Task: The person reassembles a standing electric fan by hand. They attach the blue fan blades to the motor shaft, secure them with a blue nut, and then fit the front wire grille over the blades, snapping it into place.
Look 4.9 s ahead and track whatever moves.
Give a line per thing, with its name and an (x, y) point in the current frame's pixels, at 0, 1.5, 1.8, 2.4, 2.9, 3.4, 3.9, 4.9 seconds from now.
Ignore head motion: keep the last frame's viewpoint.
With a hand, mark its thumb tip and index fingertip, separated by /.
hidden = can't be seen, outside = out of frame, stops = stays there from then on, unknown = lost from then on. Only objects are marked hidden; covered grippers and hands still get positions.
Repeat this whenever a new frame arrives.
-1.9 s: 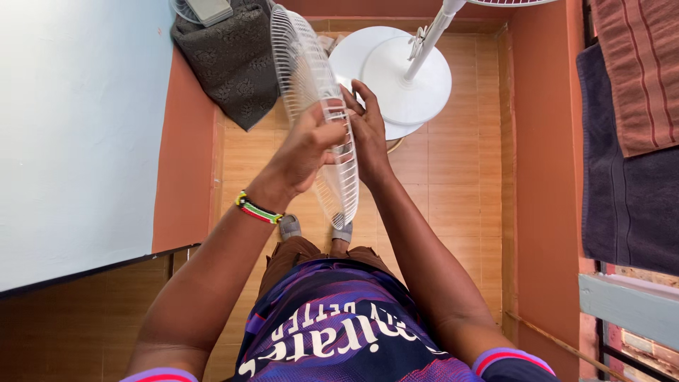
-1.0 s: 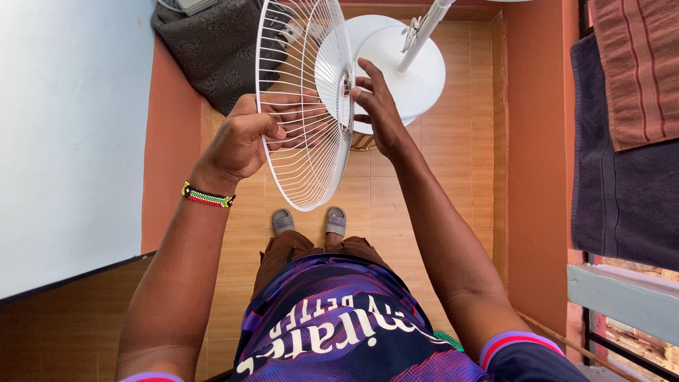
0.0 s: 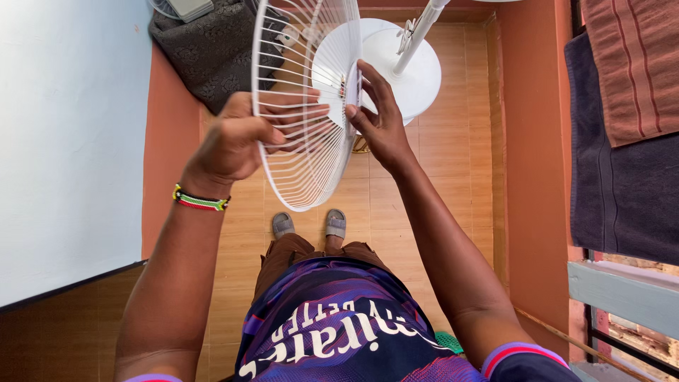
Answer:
white wire front fan grille: (313, 95) (289, 96) (312, 97) (334, 98) (329, 98) (302, 100) (288, 83) (298, 72)
left hand: (271, 133)/(315, 96) (252, 164)/(291, 115) (312, 168)/(336, 140) (354, 134)/(290, 67) (354, 135)/(291, 56) (308, 121)/(312, 63) (312, 100)/(303, 83) (338, 121)/(296, 77)
right hand: (345, 108)/(362, 62) (336, 81)/(342, 52) (339, 93)/(338, 72) (356, 104)/(336, 94) (350, 104)/(323, 99) (325, 99)/(315, 72) (311, 111)/(305, 84) (351, 94)/(322, 73)

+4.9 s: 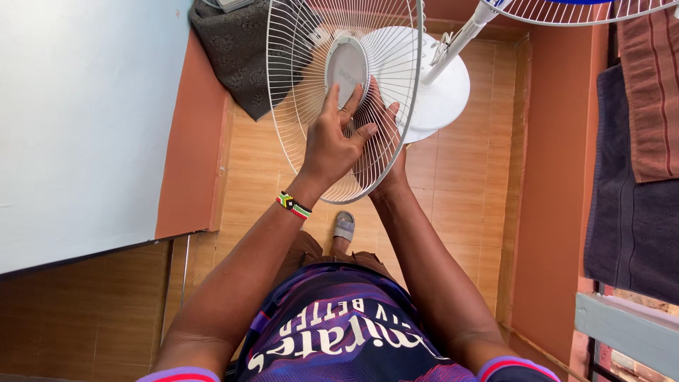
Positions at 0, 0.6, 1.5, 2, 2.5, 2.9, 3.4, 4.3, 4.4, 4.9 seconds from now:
white wire front fan grille: (346, 76) (361, 70) (399, 75) (322, 71) (302, 67) (333, 97) (320, 46) (479, 26) (516, 32) outside
left hand: (378, 129)/(342, 81) (380, 166)/(384, 115) (395, 137)/(374, 93) (337, 105)/(363, 108) (285, 89)/(335, 84) (303, 82)/(354, 82) (254, 89)/(258, 35) (390, 87)/(372, 72) (419, 73)/(398, 50) (510, 12)/outside
right hand: (395, 104)/(368, 80) (420, 96)/(382, 75) (427, 108)/(381, 94) (373, 121)/(377, 86) (353, 119)/(349, 82) (355, 117)/(357, 87) (371, 122)/(380, 130) (533, 136)/(519, 111) (558, 132)/(535, 113) (627, 82)/(612, 68)

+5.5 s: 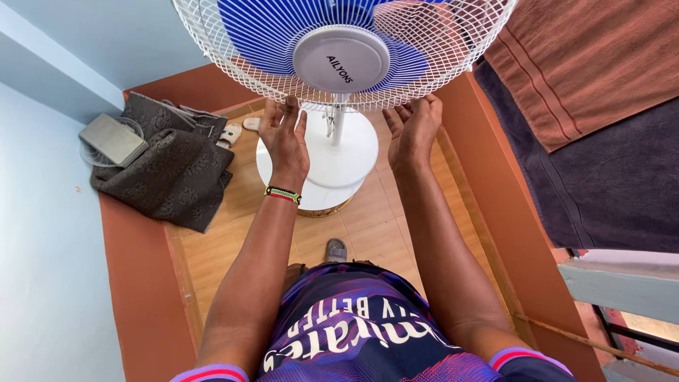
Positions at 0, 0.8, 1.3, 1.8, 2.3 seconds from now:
white wire front fan grille: (342, 51) (337, 49) (328, 84) (319, 121) (304, 132)
white standing fan with blue blades: (339, 95) (333, 79) (291, 111) (274, 139) (272, 149)
left hand: (296, 98)/(283, 103) (288, 104)/(282, 93) (172, 76)/(206, 107) (172, 86)/(187, 124) (169, 120)/(178, 140)
right hand: (417, 97)/(418, 91) (310, 89)/(342, 50) (253, 104)/(263, 63) (252, 139)/(277, 97) (268, 149)/(294, 117)

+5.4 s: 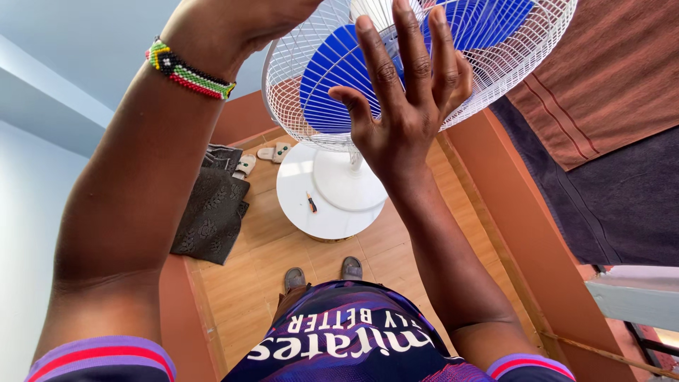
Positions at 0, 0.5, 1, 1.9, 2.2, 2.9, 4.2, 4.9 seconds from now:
white wire front fan grille: (414, 64) (411, 59) (382, 60) (376, 75) (385, 68) (381, 58) (346, 50) (346, 59)
white standing fan with blue blades: (366, 106) (367, 103) (353, 116) (349, 121) (350, 121) (353, 124) (342, 96) (347, 101)
right hand: (329, 90)/(362, 26) (344, 82)/(363, 41) (402, 82)/(404, 80) outside outside (542, 18)/(533, 10) (494, 99)/(478, 78) (495, 97)/(483, 70)

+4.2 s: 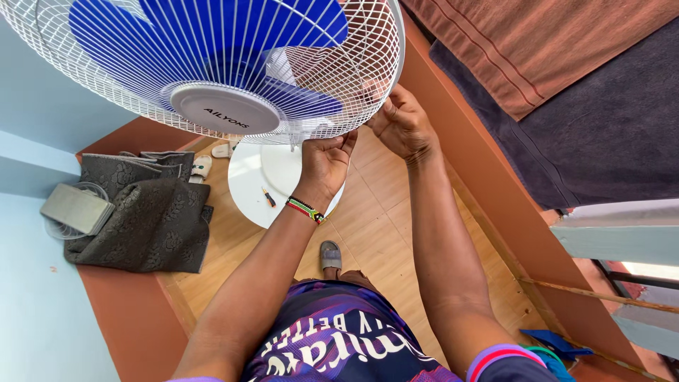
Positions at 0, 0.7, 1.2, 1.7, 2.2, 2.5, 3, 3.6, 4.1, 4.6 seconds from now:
white wire front fan grille: (221, 69) (222, 79) (238, 102) (256, 116) stops
white standing fan with blue blades: (271, 95) (277, 100) (282, 110) (307, 128) stops
black and orange screwdriver handle: (269, 198) (269, 198) (269, 198) (269, 198) (269, 198) (288, 186) (266, 190) (113, 308) outside outside
small metal screwdriver bit: (263, 190) (263, 190) (263, 190) (263, 190) (263, 190) (284, 179) (262, 179) (118, 279) (61, 356) outside
left hand: (339, 136)/(337, 118) (345, 141)/(351, 118) (329, 152)/(329, 142) (225, 154)/(229, 146) (254, 202)/(256, 202) (275, 209)/(275, 209) (259, 207)/(254, 203) (128, 304)/(107, 298) outside outside
right hand: (385, 98)/(369, 77) (382, 99)/(371, 68) (382, 117)/(386, 88) (350, 141)/(333, 124) (285, 202)/(287, 205) (294, 194)/(295, 188) (268, 193)/(270, 188) (139, 270)/(145, 268) (8, 380)/(25, 369) outside

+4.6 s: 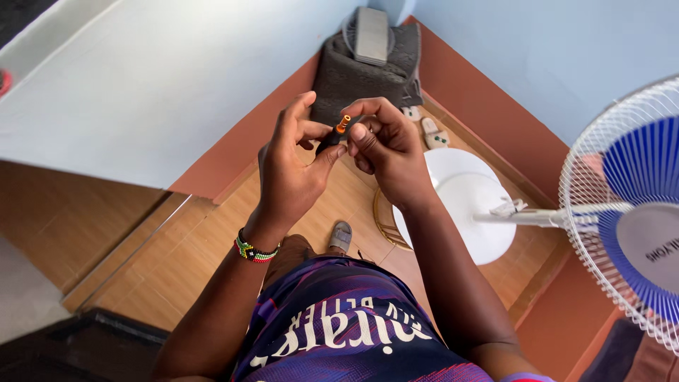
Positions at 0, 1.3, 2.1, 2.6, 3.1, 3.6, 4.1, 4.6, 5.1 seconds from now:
black and orange screwdriver handle: (333, 136) (126, 117) (285, 139) (320, 131) (327, 134) (335, 128) (339, 123) (347, 124) (295, 115)
small metal screwdriver bit: (359, 124) hidden hidden (365, 136) (363, 131) (334, 140) (324, 132) (332, 128) hidden
blue screwdriver bit holder: hidden (47, 126) (283, 150) (309, 145) (316, 145) (322, 141) (321, 137) (328, 137) (282, 132)
left hand: (341, 145)/(312, 94) (84, 128)/(20, 114) (304, 155)/(276, 128) (329, 155)/(307, 126) (333, 154)/(312, 125) (332, 149)/(313, 120) (333, 149)/(314, 117) (337, 136)/(321, 119) (305, 140)/(275, 113)
right hand: (356, 125)/(348, 120) (122, 87)/(139, 99) (283, 133)/(293, 133) (366, 137)/(357, 119) (364, 137)/(369, 130) (336, 130)/(354, 123) (324, 131)/(343, 129) (319, 133)/(335, 137) (276, 141)/(286, 128)

